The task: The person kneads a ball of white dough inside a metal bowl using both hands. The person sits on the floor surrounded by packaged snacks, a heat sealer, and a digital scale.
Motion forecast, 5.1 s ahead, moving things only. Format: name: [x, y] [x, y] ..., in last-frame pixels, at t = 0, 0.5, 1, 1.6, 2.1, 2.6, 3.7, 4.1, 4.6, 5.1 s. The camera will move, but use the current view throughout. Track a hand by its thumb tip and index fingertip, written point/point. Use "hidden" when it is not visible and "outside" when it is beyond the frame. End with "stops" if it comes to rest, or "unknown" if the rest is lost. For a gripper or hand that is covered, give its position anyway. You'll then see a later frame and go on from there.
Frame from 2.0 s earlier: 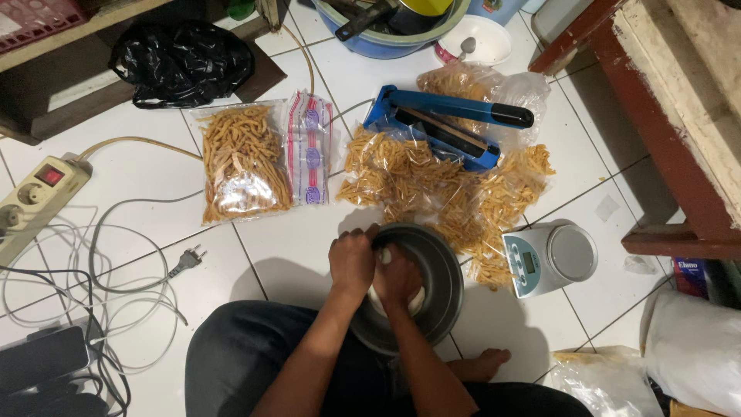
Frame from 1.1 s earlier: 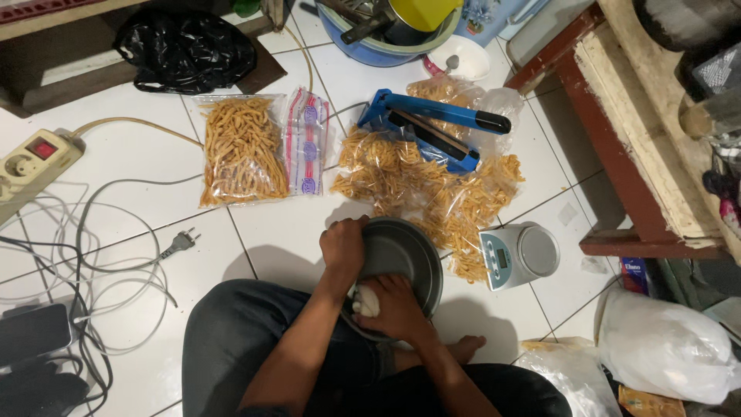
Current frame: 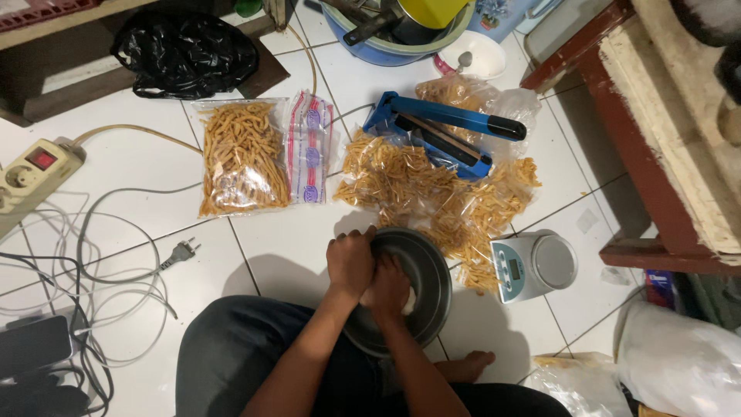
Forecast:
white dough ball: [395, 299] [388, 274] [396, 307] [378, 305] [386, 297] [390, 304] [382, 289] stops
left hand: [361, 244]/[375, 230] [360, 241]/[376, 229] [365, 243]/[381, 238] [364, 244]/[379, 236] [366, 245]/[383, 233] [359, 245]/[376, 236] [361, 249]/[375, 237] [376, 237]/[377, 224] [388, 250]/[387, 253] [383, 256]/[386, 257]
right hand: [361, 276]/[371, 263] [409, 239]/[400, 244] [409, 261]/[396, 280] [371, 289]/[379, 289] [389, 253]/[387, 268] [392, 271]/[393, 265] [402, 280]/[407, 264] [404, 277]/[407, 271] [398, 276]/[397, 274] [393, 275]/[398, 268]

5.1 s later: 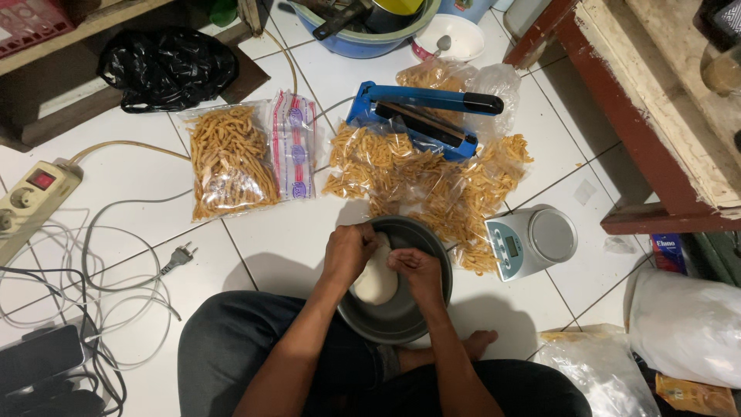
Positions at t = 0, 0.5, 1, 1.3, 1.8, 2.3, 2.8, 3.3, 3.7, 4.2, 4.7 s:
white dough ball: [376, 273] [376, 273] [376, 273] [376, 273] [376, 273] [371, 275] [373, 291] [366, 291] [367, 286] [385, 266] [375, 288]
left hand: [373, 242]/[376, 242] [372, 239]/[373, 237] [374, 233]/[373, 235] [373, 234]/[373, 234] [368, 227]/[371, 226] [344, 238]/[357, 229] [345, 244]/[361, 230] [352, 241]/[361, 230] [352, 241]/[364, 227] [344, 238]/[361, 222] [345, 238]/[362, 223]
right hand: [387, 261]/[391, 254] [383, 260]/[381, 263] [376, 265]/[379, 262] [381, 260]/[380, 254] [396, 251]/[396, 257] [364, 263]/[372, 238] [375, 310]/[380, 265] [350, 285]/[359, 280] [359, 270]/[367, 271] [400, 236]/[396, 237] [371, 257]/[385, 257]

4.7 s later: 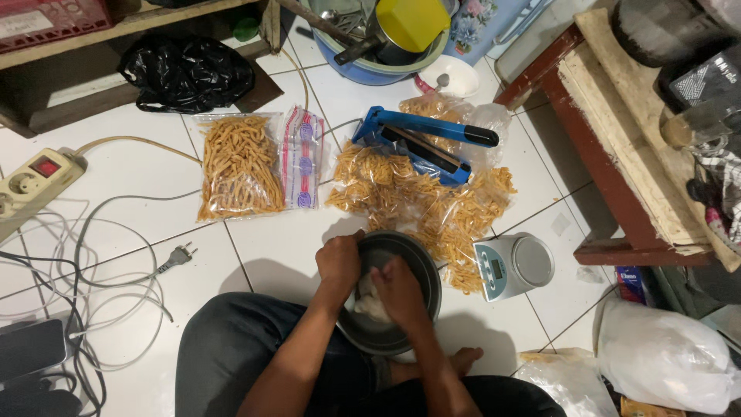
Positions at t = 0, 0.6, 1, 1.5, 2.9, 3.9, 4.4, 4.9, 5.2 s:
white dough ball: [375, 299] [363, 306] [371, 292] [373, 294] [384, 302] [386, 296] [400, 279] [396, 282] [395, 288]
dark metal bowl: [387, 293] [385, 292] [386, 288] [393, 288] [414, 299] stops
left hand: [348, 249]/[364, 236] [350, 250]/[365, 236] [351, 249]/[365, 233] [359, 246]/[363, 229] [389, 261]/[376, 274] [382, 255]/[379, 263] [399, 256]/[384, 249] [414, 278]/[385, 262] [412, 287]/[391, 275]
right hand: [372, 268]/[384, 270] [363, 278]/[362, 280] [377, 256]/[373, 261] [384, 280]/[373, 265] [375, 301]/[386, 282] [397, 289]/[384, 281] [392, 292]/[400, 263] [391, 296]/[399, 262] [391, 314]/[398, 264]

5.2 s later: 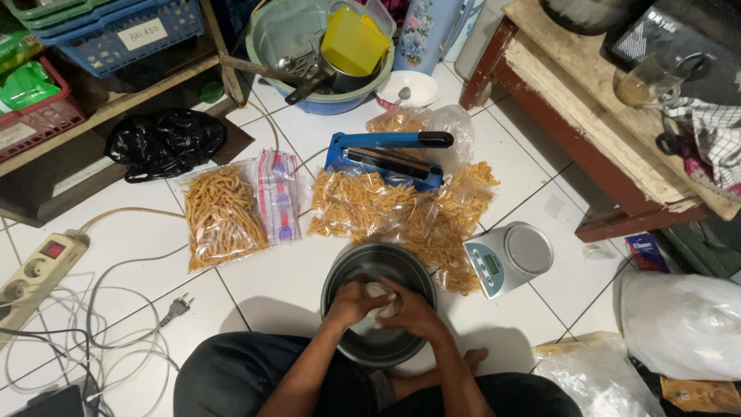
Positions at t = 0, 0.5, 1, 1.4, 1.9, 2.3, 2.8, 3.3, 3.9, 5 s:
white dough ball: [377, 301] [376, 304] [376, 303] [378, 303] [374, 311] [374, 318] [364, 330] [365, 300] [398, 289] [383, 294]
left hand: [394, 297]/[376, 289] [373, 303]/[367, 289] [373, 293]/[359, 293] [369, 312]/[365, 277] [374, 280]/[364, 283] [375, 282]/[371, 285] [354, 259]/[363, 283] [328, 260]/[357, 268] [360, 272]/[388, 272] [360, 266]/[382, 266]
right hand: [375, 328]/[379, 277] [371, 326]/[375, 284] [372, 308]/[379, 286] [382, 320]/[385, 276] [365, 318]/[381, 289] [374, 318]/[375, 300] [381, 340]/[364, 309] [374, 296]/[368, 280] [412, 270]/[410, 265] [393, 275]/[387, 265]

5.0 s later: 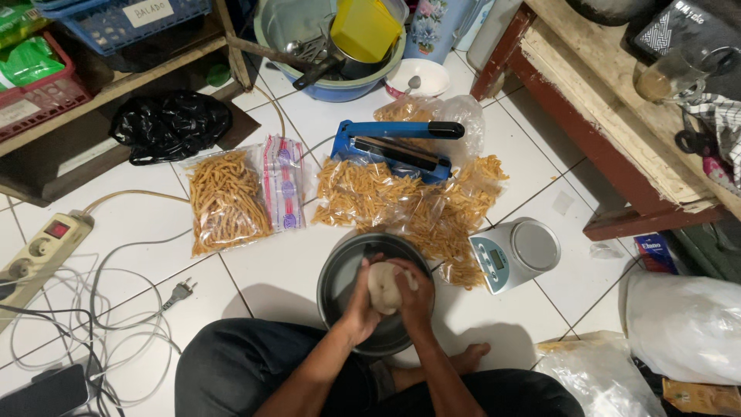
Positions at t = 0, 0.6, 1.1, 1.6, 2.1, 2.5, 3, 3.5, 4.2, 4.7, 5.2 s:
left hand: [365, 257]/[387, 258] [377, 257]/[378, 266] [375, 248]/[379, 266] [369, 250]/[369, 240] [374, 245]/[375, 251] [359, 254]/[369, 273] [379, 253]/[370, 262] [369, 260]/[368, 264] [380, 255]/[376, 276] [395, 258]/[382, 256] [403, 272]/[392, 266]
right hand: [398, 268]/[392, 258] [391, 267]/[397, 253] [414, 260]/[414, 257] [375, 276]/[382, 258] [392, 262]/[396, 255] [377, 274]/[375, 261] [395, 262]/[386, 257] [399, 261]/[391, 271] [395, 263]/[384, 259] [414, 261]/[413, 260] [399, 267]/[393, 261]

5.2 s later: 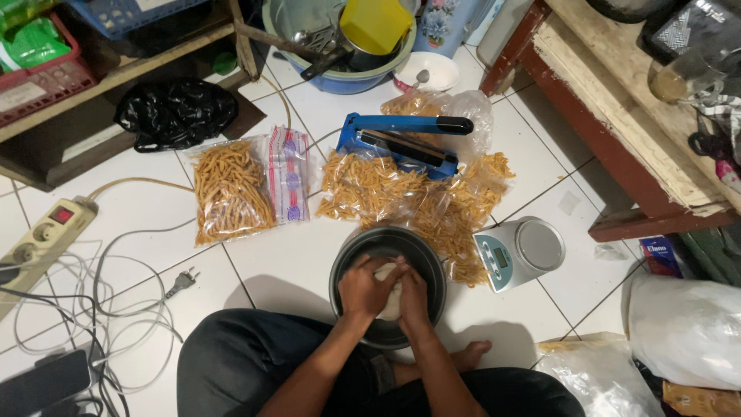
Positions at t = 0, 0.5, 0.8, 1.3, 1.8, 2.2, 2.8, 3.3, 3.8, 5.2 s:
white dough ball: [388, 291] [380, 286] [379, 300] [384, 305] [379, 272] [376, 285] [379, 289] [381, 296] [383, 288] [370, 304]
left hand: [406, 267]/[394, 261] [367, 245]/[376, 258] [371, 246]/[378, 253] [378, 256]/[389, 264] [361, 242]/[368, 260] [379, 242]/[374, 263] [376, 258]/[370, 258] [381, 270]/[372, 272] [380, 274]/[372, 270] [347, 256]/[343, 248]
right hand: [401, 262]/[395, 256] [410, 255]/[402, 257] [369, 270]/[374, 263] [392, 265]/[384, 272] [371, 268]/[388, 244] [357, 292]/[368, 255] [364, 298]/[371, 268] [363, 306]/[373, 271] [382, 281]/[380, 264] [353, 299]/[356, 271]

